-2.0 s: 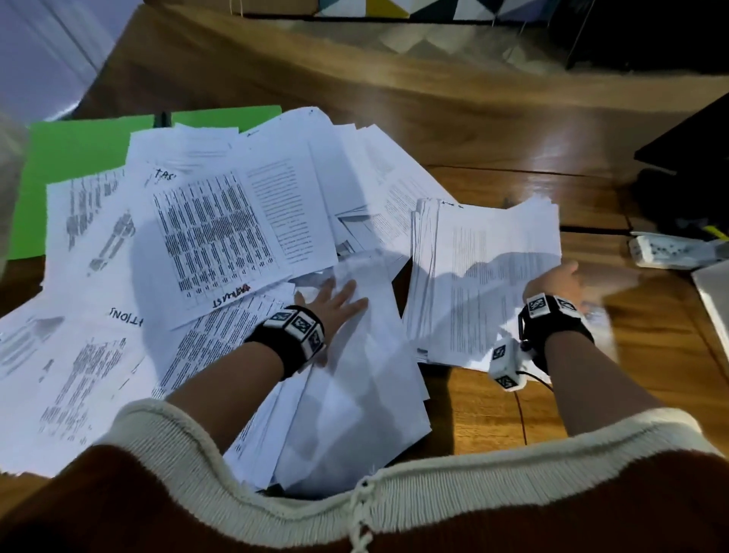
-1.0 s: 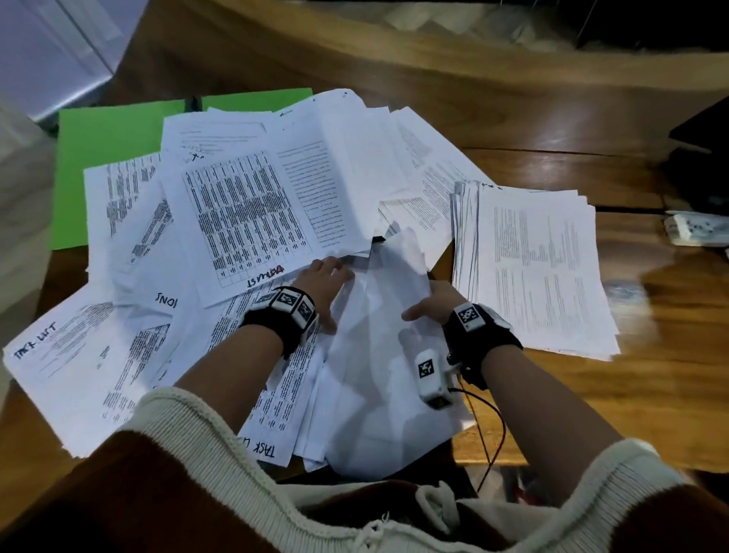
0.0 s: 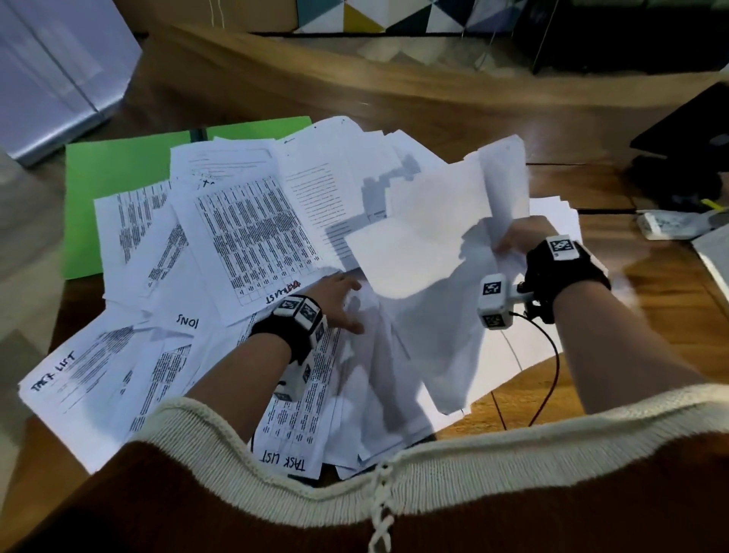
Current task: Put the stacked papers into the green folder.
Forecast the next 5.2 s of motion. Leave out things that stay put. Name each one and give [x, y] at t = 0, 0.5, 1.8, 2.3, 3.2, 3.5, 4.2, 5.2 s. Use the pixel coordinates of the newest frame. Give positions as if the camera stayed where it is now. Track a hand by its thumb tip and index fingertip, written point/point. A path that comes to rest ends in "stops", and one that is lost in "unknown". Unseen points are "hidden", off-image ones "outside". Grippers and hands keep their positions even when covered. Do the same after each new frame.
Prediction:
bunch of papers with TASK LIST table sheet: [450, 274] [451, 297] [408, 344] [402, 343] [501, 212] [508, 145] [428, 309] [419, 323]
left hand: [365, 332]/[357, 285] [385, 356]/[335, 297] [431, 269]/[412, 281] unknown
right hand: [494, 241]/[504, 238] [503, 266]/[500, 260] [440, 287]/[430, 292] [431, 323]/[444, 321] [541, 215]/[542, 204] [522, 187]/[532, 172] [469, 289]/[469, 296] [462, 296]/[464, 286]

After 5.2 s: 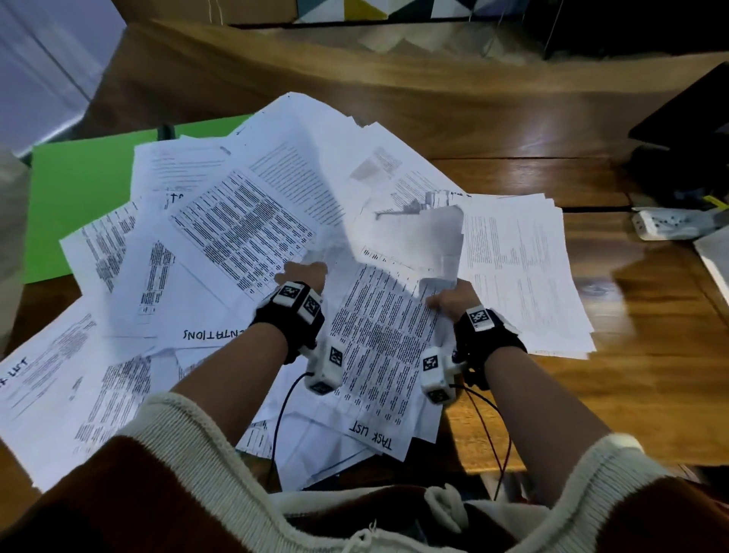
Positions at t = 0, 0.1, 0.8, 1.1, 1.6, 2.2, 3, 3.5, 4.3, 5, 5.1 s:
thick stack of printed papers: [518, 271] [518, 271] [518, 271] [518, 271] [518, 271] [518, 266] [515, 263] [497, 234] [179, 267] [148, 274] [151, 273]
bunch of papers with TASK LIST table sheet: [382, 331] [388, 318] [389, 159] [355, 212] [387, 203] [504, 268] hidden hidden hidden hidden hidden
table sheets with red-scribbled LIST heading: [243, 234] [243, 234] [243, 234] [243, 234] [243, 234] [243, 234] [243, 234] [243, 234] [245, 224] [247, 216] [247, 213]
left hand: [323, 267]/[301, 273] [344, 269]/[310, 275] [311, 188]/[289, 173] [312, 219]/[277, 200] [322, 204]/[312, 184] [447, 260]/[442, 256] [466, 265]/[431, 262] [445, 247]/[423, 243] [180, 286]/[182, 266] [136, 303]/[132, 293] [138, 300]/[134, 292]
right hand: [427, 303]/[431, 292] [434, 302]/[435, 293] [424, 195]/[438, 170] [407, 237]/[441, 188] [426, 217]/[434, 200] [555, 253]/[574, 241] [525, 260]/[537, 274] [516, 260]/[517, 248] [276, 234]/[290, 241] [270, 238]/[287, 219] [280, 227]/[290, 221]

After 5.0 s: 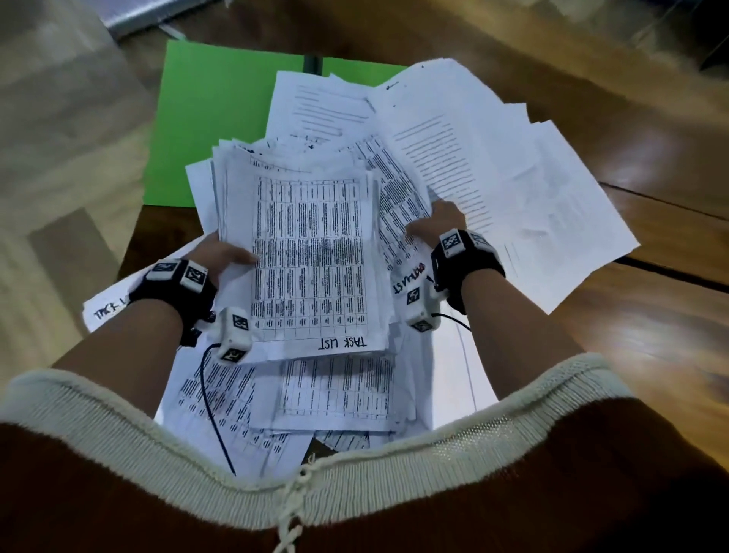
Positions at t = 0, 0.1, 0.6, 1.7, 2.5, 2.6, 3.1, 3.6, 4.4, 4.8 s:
thick stack of printed papers: [305, 253] [308, 252] [321, 257] [321, 305] [366, 329] [386, 338] [401, 362] [404, 345] [393, 358] [405, 352]
table sheets with red-scribbled LIST heading: [399, 200] [401, 197] [438, 206] [468, 337] [577, 310] [625, 304] [540, 260] [439, 298] [391, 328] [391, 320]
left hand: [256, 260]/[256, 250] [258, 258]/[258, 249] [275, 257]/[261, 255] [274, 284]/[267, 269] [309, 291]/[305, 271] [328, 300]/[325, 283] [366, 264]/[343, 277] [361, 293]/[349, 288] [366, 304]/[343, 284] [355, 311]/[348, 291]
right hand: [411, 230]/[429, 210] [426, 221]/[434, 214] [466, 213]/[511, 192] [502, 382]/[536, 373] [681, 353]/[679, 339] outside [593, 311]/[592, 305] [497, 331]/[506, 323] [442, 339]/[495, 325] [474, 332]/[499, 318]

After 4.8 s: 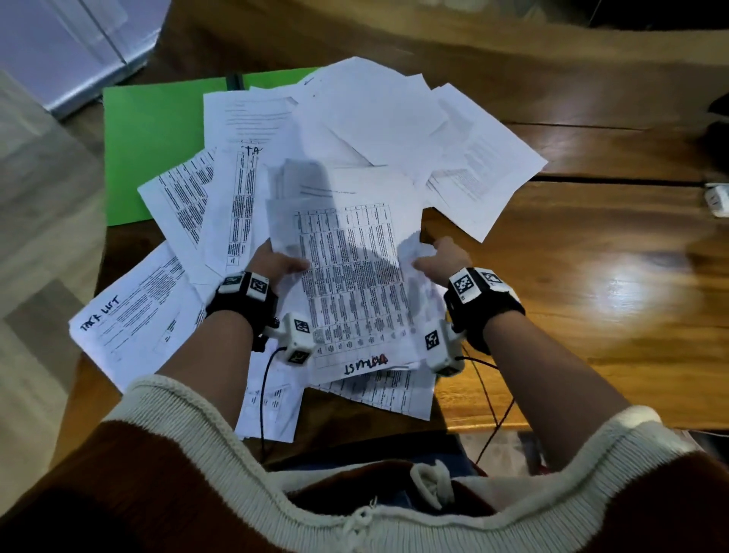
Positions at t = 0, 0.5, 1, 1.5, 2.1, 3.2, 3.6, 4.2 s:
thick stack of printed papers: [347, 276] [321, 274] [319, 257] [359, 184] [359, 202] [391, 240] [403, 250] [415, 263]
table sheets with red-scribbled LIST heading: [350, 279] [321, 280] [319, 263] [360, 190] [359, 204] [391, 245] [403, 257] hidden
table sheets with blue scribble: [399, 382] [416, 326] [487, 270] [519, 153] [506, 135] [634, 161] [708, 108] [518, 253]
left hand: [309, 268]/[300, 256] [280, 262]/[262, 247] [278, 253]/[266, 245] [322, 186]/[314, 174] [321, 200]/[312, 196] [356, 234]/[324, 216] [360, 247]/[329, 226] [343, 193]/[333, 221]
right hand: [417, 264]/[438, 250] [409, 283]/[426, 277] [484, 226]/[490, 228] [516, 154]/[523, 156] [475, 163]/[520, 139] [616, 152]/[604, 144] [681, 118]/[674, 101] [481, 232]/[482, 233]

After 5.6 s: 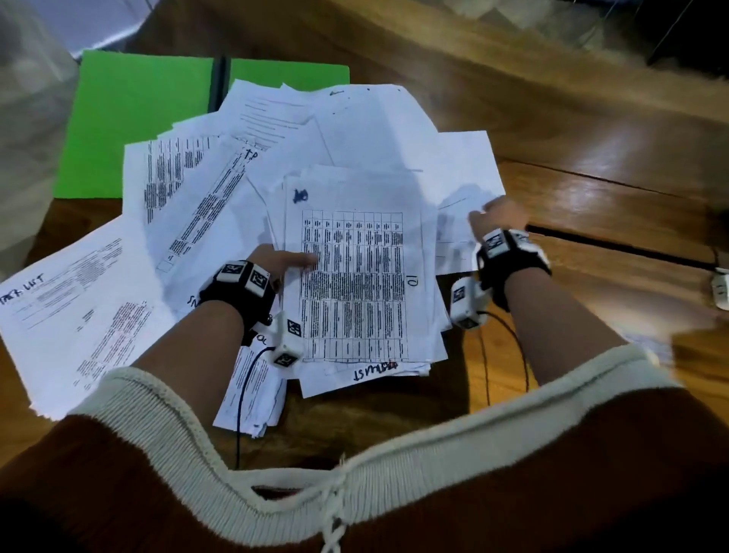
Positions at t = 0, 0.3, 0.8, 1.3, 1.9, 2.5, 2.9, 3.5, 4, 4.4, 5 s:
thick stack of printed papers: [355, 279] [356, 274] [354, 274] [367, 284] [376, 294] [367, 315] [381, 320] [383, 305] [378, 303] [379, 286] [386, 295]
table sheets with blue scribble: [355, 279] [356, 276] [354, 277] [363, 289] [370, 301] [356, 338] hidden hidden hidden hidden hidden
plain white sheets: [467, 194] [465, 192] [459, 170] [509, 169] [673, 262] [454, 310] [428, 314] [656, 185] [488, 211] [396, 269] [398, 302]
left hand: [319, 255]/[301, 267] [321, 254]/[295, 267] [322, 258]/[292, 265] [330, 270]/[305, 251] [336, 276]/[313, 254] [358, 253]/[317, 259] [337, 274]/[330, 256] [353, 269]/[315, 277] [327, 286]/[315, 287] [343, 264]/[330, 264] [349, 259]/[326, 263]
right hand: [468, 212]/[483, 211] [461, 219]/[510, 221] [445, 212]/[463, 213] [507, 211]/[511, 212] [626, 299]/[634, 301] [456, 322]/[460, 320] [414, 326]/[453, 309] [582, 226]/[590, 222] [499, 212]/[500, 200] [439, 267]/[456, 238] [481, 278]/[479, 279]

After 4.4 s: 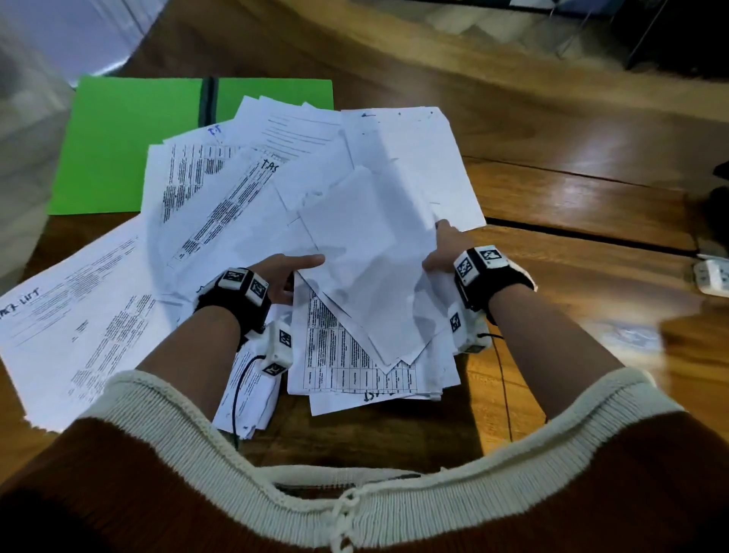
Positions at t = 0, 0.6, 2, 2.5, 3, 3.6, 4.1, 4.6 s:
thick stack of printed papers: [367, 285] [374, 294] hidden [258, 253] [264, 253] [260, 256] [276, 262] hidden
plain white sheets: [376, 262] [375, 282] hidden [252, 249] [258, 250] [254, 253] [271, 259] hidden
white sheets with punched holes: [416, 160] [416, 160] [397, 164] [381, 164] [404, 156] [400, 174] [452, 176] hidden
right hand: [424, 265]/[440, 236] [465, 272]/[463, 273] [423, 192]/[471, 199] [390, 213]/[422, 212] [428, 220]/[432, 229] [405, 243]/[405, 239] [490, 239]/[495, 243] unknown

